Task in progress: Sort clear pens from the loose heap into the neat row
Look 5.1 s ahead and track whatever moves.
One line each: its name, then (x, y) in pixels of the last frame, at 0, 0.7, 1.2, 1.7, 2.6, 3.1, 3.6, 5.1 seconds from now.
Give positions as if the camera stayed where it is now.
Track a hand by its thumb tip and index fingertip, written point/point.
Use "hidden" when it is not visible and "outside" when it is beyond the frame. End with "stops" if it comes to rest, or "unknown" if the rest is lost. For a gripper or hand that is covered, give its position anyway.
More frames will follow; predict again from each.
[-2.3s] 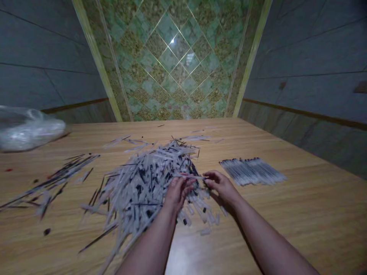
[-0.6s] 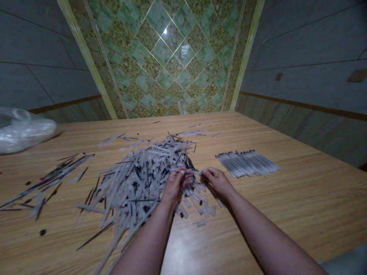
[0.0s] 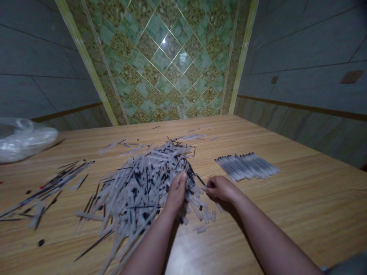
clear pen with black end: (183, 176) (197, 182) (198, 182) (204, 167) hidden hidden hidden hidden
left hand: (187, 175)/(188, 170) (196, 186)/(199, 182) (195, 186)/(199, 184) (186, 179)/(186, 169) (182, 181)/(184, 175) (163, 179)/(165, 172) (158, 180)/(160, 169) (170, 171)/(169, 172)
right hand: (207, 190)/(209, 191) (209, 178)/(204, 176) (206, 180)/(202, 180) (215, 169)/(212, 167) (207, 174)/(204, 173) (204, 173)/(202, 170) (204, 175)/(201, 173) (216, 165)/(215, 166)

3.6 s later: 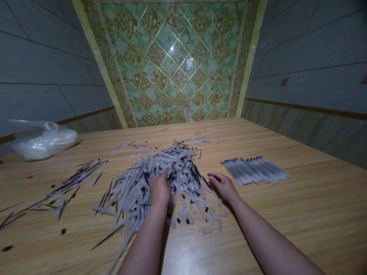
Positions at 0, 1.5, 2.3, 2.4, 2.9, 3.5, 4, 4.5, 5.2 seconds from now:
clear pen with black end: hidden (177, 172) (190, 173) (189, 173) (184, 172) (183, 172) (184, 172) (183, 172) (187, 173)
left hand: (166, 180)/(168, 169) (177, 172)/(176, 173) (189, 173)/(187, 173) (191, 173)/(189, 173) (184, 173)/(184, 172) (184, 172)/(184, 171) (185, 172)/(185, 172) stops
right hand: (210, 177)/(207, 175) (222, 167)/(221, 168) (210, 175)/(206, 172) (208, 178)/(204, 171) (205, 186)/(205, 188) (201, 194)/(199, 192) (200, 194)/(199, 195) (199, 196)/(198, 197) (210, 175)/(209, 172)

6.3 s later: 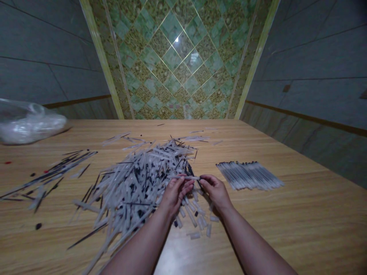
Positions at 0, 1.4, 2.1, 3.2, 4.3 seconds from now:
clear pen with black end: (185, 177) (188, 179) (190, 179) (184, 176) (196, 185)
small black pen end plug: (200, 179) (205, 179) (206, 184) hidden hidden
left hand: (185, 178)/(184, 176) (190, 181)/(190, 178) (191, 179)/(191, 177) (188, 178)/(189, 173) (194, 189)/(195, 185)
right hand: (201, 181)/(200, 178) (207, 179)/(204, 181) (207, 179)/(205, 187) (206, 181)/(203, 181) (207, 183)/(202, 179)

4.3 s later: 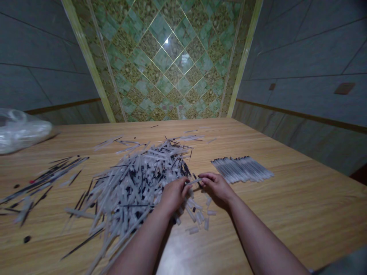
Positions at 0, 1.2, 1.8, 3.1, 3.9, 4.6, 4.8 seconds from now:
clear pen barrel: hidden hidden hidden hidden (168, 160) (183, 181) (195, 177)
left hand: (190, 186)/(191, 183) (184, 178)/(186, 176) (172, 178)/(173, 175) (168, 169)/(167, 165) (170, 171)/(174, 164) (188, 179)/(189, 170) (194, 185)/(198, 173)

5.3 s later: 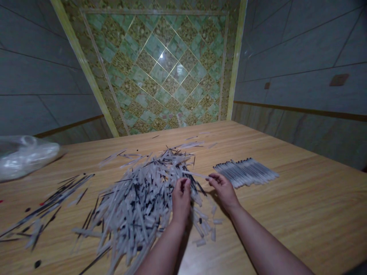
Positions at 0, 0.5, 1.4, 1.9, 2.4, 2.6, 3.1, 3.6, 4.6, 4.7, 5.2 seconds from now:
clear pen barrel: (197, 176) (187, 183) (179, 180) (172, 182) (172, 181) (172, 182) (182, 182) (180, 181) stops
thin black ink refill: hidden hidden (194, 181) (204, 176) (203, 177) (202, 176) (197, 180) hidden hidden hidden hidden
left hand: (190, 182)/(191, 180) (189, 184)/(189, 179) (181, 180)/(181, 180) (175, 181)/(174, 181) (173, 182)/(172, 182) (174, 182)/(173, 182) (184, 183)/(183, 182) (182, 183)/(181, 180) stops
right hand: (209, 179)/(208, 177) (203, 187)/(201, 182) (199, 188)/(198, 189) (215, 172)/(215, 171) (219, 174)/(219, 174) (219, 174)/(219, 174) (211, 179)/(209, 178) (208, 188)/(206, 185) (197, 201)/(192, 197) (197, 202)/(191, 198) (194, 208)/(188, 204)

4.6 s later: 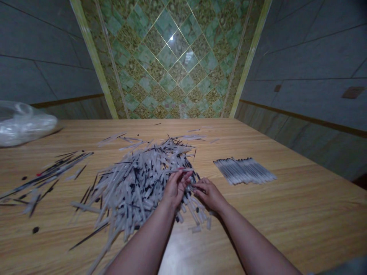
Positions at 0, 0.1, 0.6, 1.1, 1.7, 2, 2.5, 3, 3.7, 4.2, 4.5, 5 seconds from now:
clear pen barrel: (180, 170) (180, 169) (180, 170) (179, 171) (185, 173) (188, 175) stops
left hand: (183, 172)/(183, 169) (183, 172)/(183, 169) (183, 172)/(182, 169) (183, 172)/(182, 169) (189, 175)/(188, 172) (191, 176)/(190, 173) (192, 177)/(190, 174) (194, 177)/(193, 175) stops
right hand: (195, 191)/(191, 187) (195, 192)/(190, 188) (192, 197)/(186, 192) (194, 189)/(188, 183) (206, 177)/(204, 174) (205, 178)/(204, 176) (205, 179)/(204, 176) (210, 174)/(205, 183) (207, 178)/(204, 175) stops

